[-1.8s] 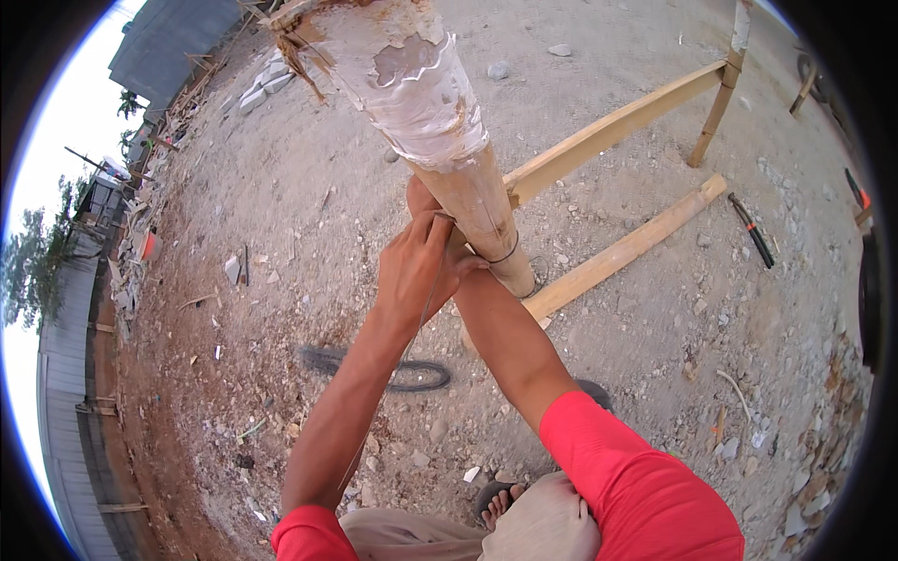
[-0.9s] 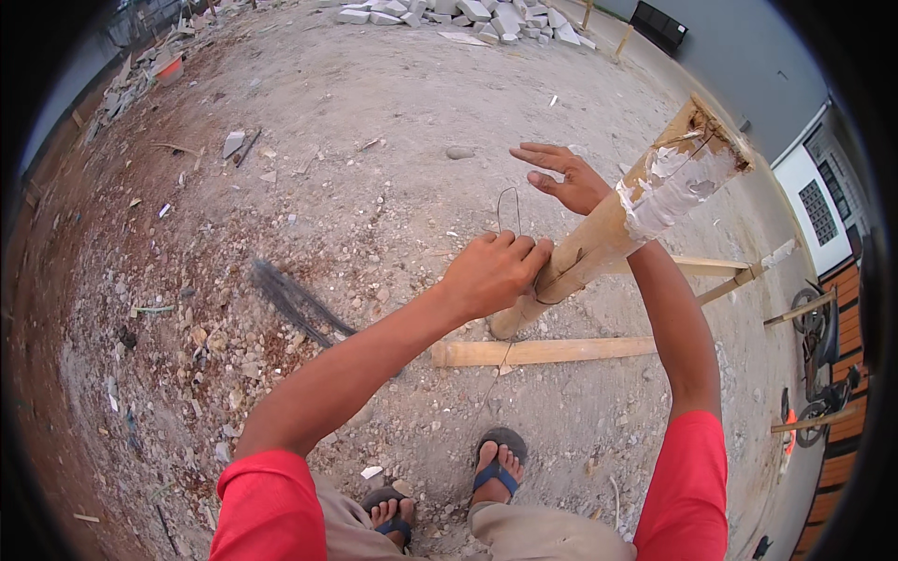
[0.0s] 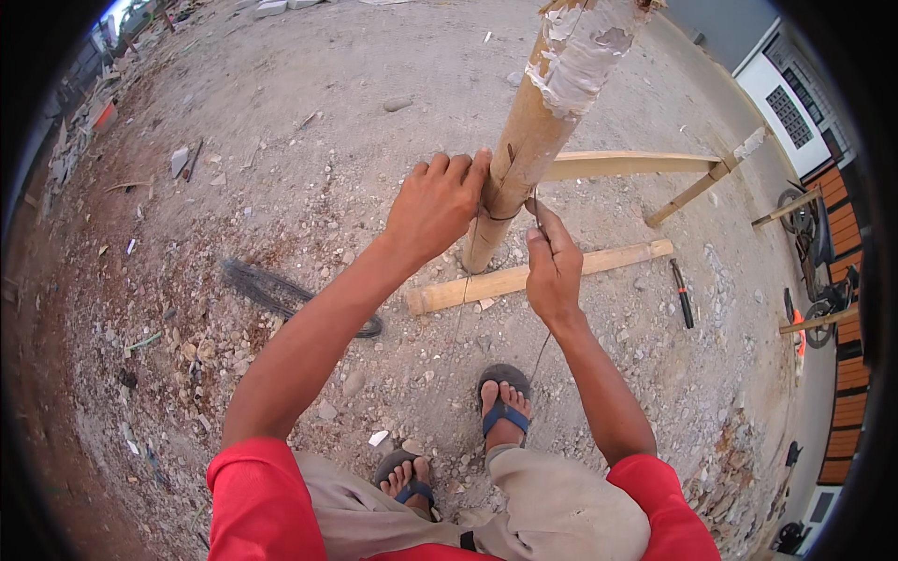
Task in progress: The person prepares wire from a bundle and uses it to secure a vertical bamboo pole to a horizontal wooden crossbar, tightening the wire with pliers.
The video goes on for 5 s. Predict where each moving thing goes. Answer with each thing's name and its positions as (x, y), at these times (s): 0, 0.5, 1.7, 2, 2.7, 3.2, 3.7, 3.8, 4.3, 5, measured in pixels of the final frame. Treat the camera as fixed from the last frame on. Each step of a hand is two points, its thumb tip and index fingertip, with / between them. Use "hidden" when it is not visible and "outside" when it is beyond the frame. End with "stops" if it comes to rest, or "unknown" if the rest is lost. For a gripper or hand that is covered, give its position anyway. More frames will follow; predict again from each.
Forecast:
thin dark tie wire: (505, 217) (496, 221) (513, 223) (510, 218) (513, 215) (520, 220) (526, 218) (528, 213) (511, 210) (526, 208)
left hand: (466, 198)/(480, 154) (466, 198)/(480, 147) (503, 205)/(479, 157) (505, 202)/(478, 159) (510, 199)/(479, 167) (508, 200)/(483, 166) (492, 193)/(474, 159) (492, 195)/(472, 165) (454, 204)/(450, 183) (479, 216)/(470, 173)
right hand: (523, 233)/(526, 207) (464, 233)/(524, 202) (533, 214)/(509, 222) (503, 222)/(505, 227) (525, 208)/(524, 218) (532, 209)/(518, 211) (518, 191)/(511, 208) (524, 196)/(504, 213) (680, 296)/(698, 297) (652, 291)/(664, 292)

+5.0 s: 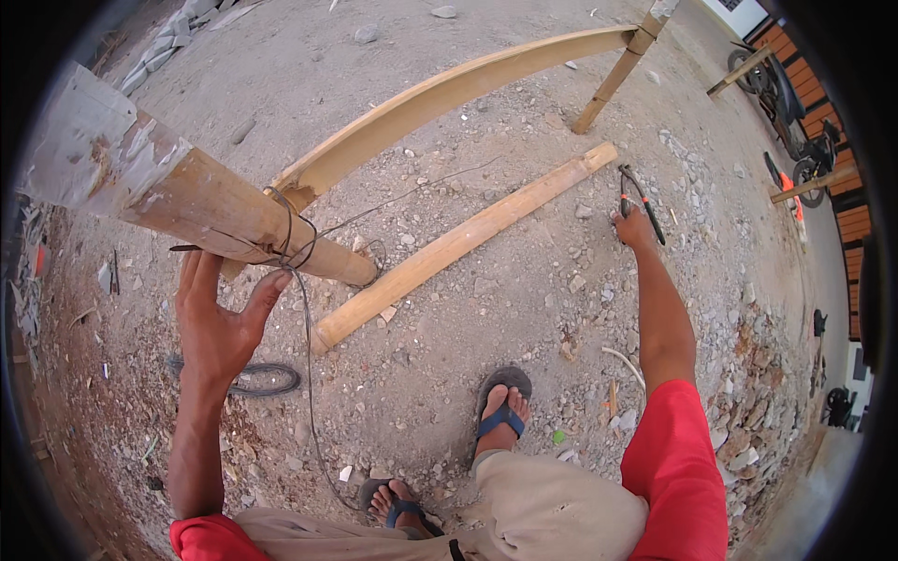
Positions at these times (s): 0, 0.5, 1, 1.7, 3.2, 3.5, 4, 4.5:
pliers with black and orange handles: (637, 201) (653, 220) (520, 361) (546, 339) (440, 267) (444, 295) (439, 254) (382, 356)
thin dark tie wire: (288, 262) (288, 262) (288, 262) (288, 262) (288, 268) (280, 279) (288, 256) (238, 315)
left hand: (281, 271)/(247, 229) (310, 264)/(257, 220) (312, 250)/(265, 196) (320, 246)/(273, 194) unknown
right hand: (620, 216)/(636, 212) (657, 219)/(652, 235) (548, 383)/(551, 387) (534, 365)/(543, 354) (506, 346)/(488, 279) (491, 365)/(477, 301) (508, 323)/(490, 262) (399, 374)/(361, 347)

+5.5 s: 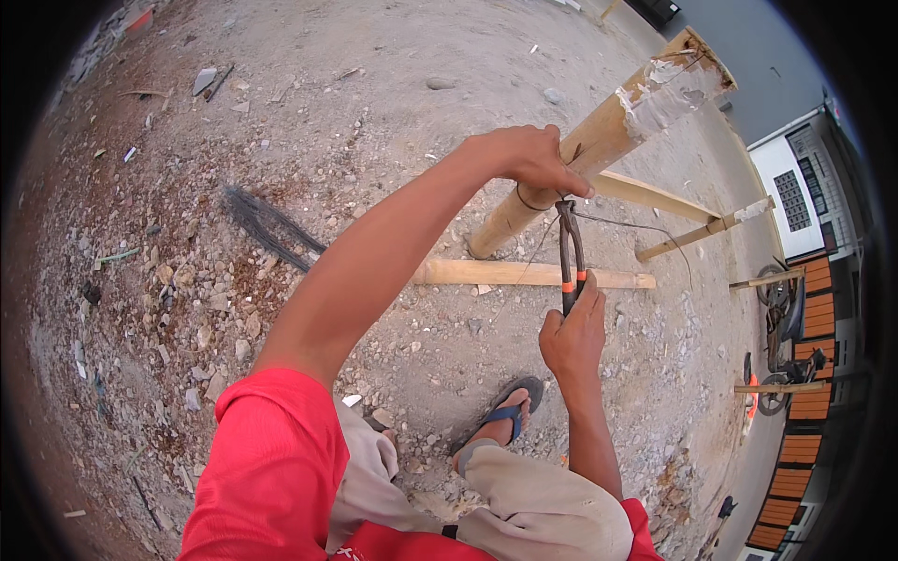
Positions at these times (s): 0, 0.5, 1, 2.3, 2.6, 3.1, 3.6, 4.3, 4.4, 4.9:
pliers with black and orange handles: (572, 269) (533, 243) (537, 242) (555, 289) (549, 288) (552, 274) (545, 259) (536, 240) (541, 244) (547, 282)
thin dark tie wire: (561, 205) (506, 218) (514, 202) (555, 207) (547, 204) (555, 203) (538, 206) (529, 210) (533, 205) (551, 205)
left hand: (589, 204)/(542, 157) (580, 202)/(534, 181) (578, 192)/(545, 168) (582, 238)/(581, 257) (573, 230)/(563, 255) (579, 250)/(572, 275) (563, 245)/(556, 265) (567, 242)/(533, 251) (574, 256)/(537, 261) (568, 248)/(559, 276)
right hand: (564, 309)/(592, 272) (537, 247)/(545, 228) (539, 267)/(549, 247) (560, 318)/(541, 312) (544, 334)/(538, 318) (566, 338)/(541, 333) (528, 313)/(563, 281) (510, 265)/(517, 253) (516, 284)/(522, 271) (532, 330)/(519, 320)

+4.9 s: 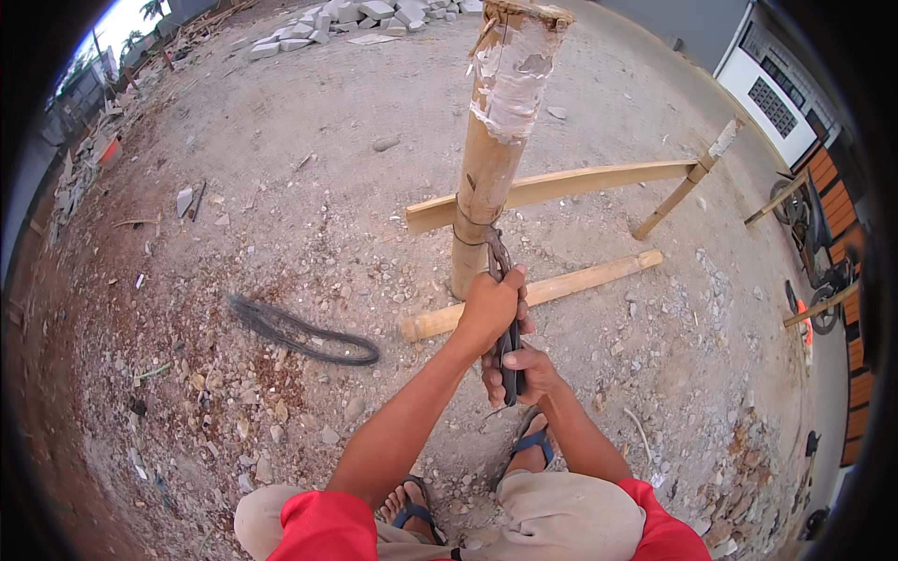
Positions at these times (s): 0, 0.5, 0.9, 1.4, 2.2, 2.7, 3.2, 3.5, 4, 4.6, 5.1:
pliers with black and orange handles: (507, 309) (493, 272) (494, 267) (506, 306) (481, 273) (493, 302) (500, 308) (509, 307) (518, 301) (508, 305) (485, 283)
thin dark tie wire: (487, 233) (468, 248) (463, 240) (485, 233) (462, 252) (461, 233) (476, 234) (477, 235) (477, 233) (477, 233) (477, 249)
left hand: (518, 268)/(518, 298) (527, 270)/(489, 294) (529, 267)/(488, 286) (522, 267)/(520, 297) (511, 259)/(491, 283) (514, 268)/(501, 265) (522, 294)/(502, 313) (533, 298)/(521, 302) (536, 292)/(531, 284) (525, 277)/(523, 286) (510, 286)/(463, 286)
right hand: (504, 360)/(491, 353) (491, 300)/(495, 284) (494, 294)/(497, 286) (528, 370)/(503, 370) (477, 289)/(481, 274) (488, 331)/(501, 323) (509, 360)/(487, 362) (547, 328)/(523, 329) (552, 322)/(526, 308) (518, 358)/(504, 337) (461, 330)/(456, 323)

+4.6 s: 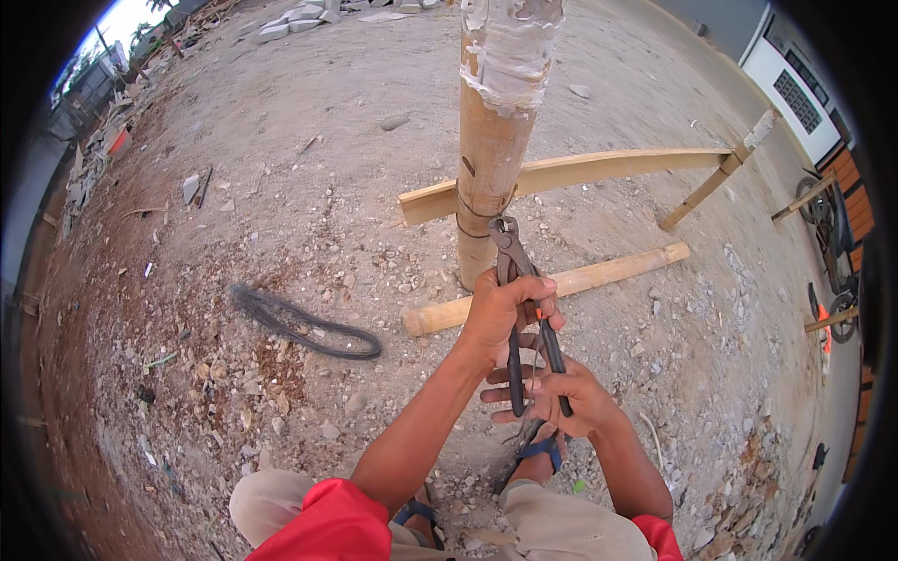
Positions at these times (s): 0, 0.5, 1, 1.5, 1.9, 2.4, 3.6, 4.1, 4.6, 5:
pliers with black and orange handles: (525, 309) (502, 277) (491, 281) (532, 318) (512, 285) (509, 266) (501, 351) (482, 382) (499, 362) (494, 374)
short bent wire offcut: hidden hidden hidden hidden hidden hidden (474, 372) (426, 415) (381, 389) (449, 340)
left hand: (545, 278)/(542, 288) (530, 284)/(477, 281) (527, 280)/(466, 274) (547, 284)/(545, 306) (525, 270)/(520, 286) (523, 254)/(506, 276) (507, 314)/(508, 318) (468, 345)/(460, 360) (446, 334)/(432, 337) (458, 342)/(440, 344)
right hand: (532, 370)/(518, 342) (474, 328)/(470, 320) (475, 339)/(472, 336) (562, 380)/(533, 389) (495, 352)/(510, 317) (491, 297)/(495, 273) (502, 398)/(525, 374) (480, 418)/(482, 412) (513, 403)/(507, 392) (505, 429)/(487, 389)

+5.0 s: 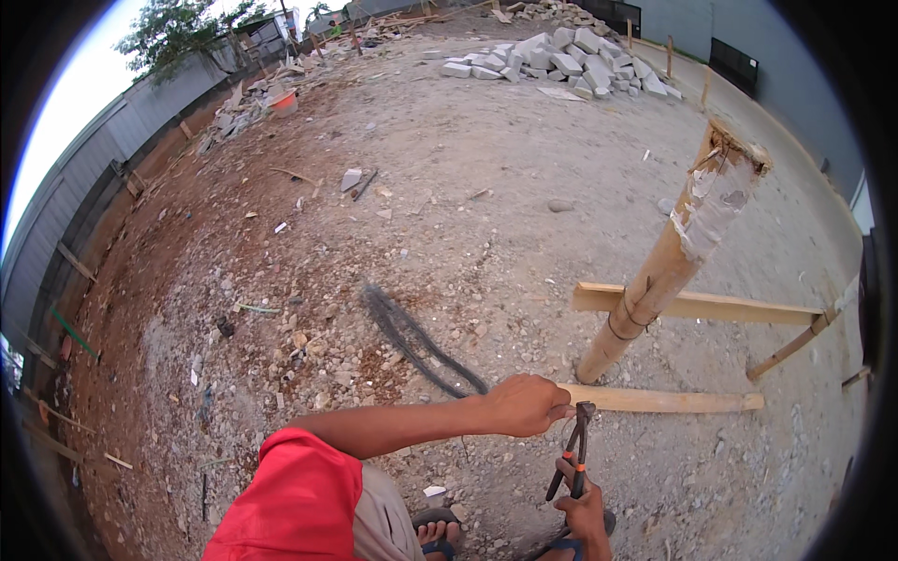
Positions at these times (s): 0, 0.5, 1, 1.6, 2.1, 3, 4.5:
pliers with black and orange handles: (574, 456) (561, 471) (568, 471) (615, 450) (641, 451) (645, 389) (650, 390)
thin dark tie wire: (627, 321) (627, 321) (627, 321) (627, 321) (627, 321) (630, 303) (637, 309)
short bent wire offcut: (561, 411) (551, 426) (554, 430) (580, 357) (416, 259) (584, 336) (598, 335)
left hand: (570, 415)/(551, 412) (549, 429)/(534, 416) (537, 426)/(530, 415) (542, 332)/(524, 330) (363, 183)/(380, 194) (639, 287)/(619, 277) (646, 283)/(613, 276)
right hand: (561, 505)/(562, 466) (561, 524)/(547, 473) (569, 518)/(564, 469) (600, 496)/(612, 448) (625, 496)/(641, 453) (640, 422)/(659, 405) (645, 431)/(662, 407)

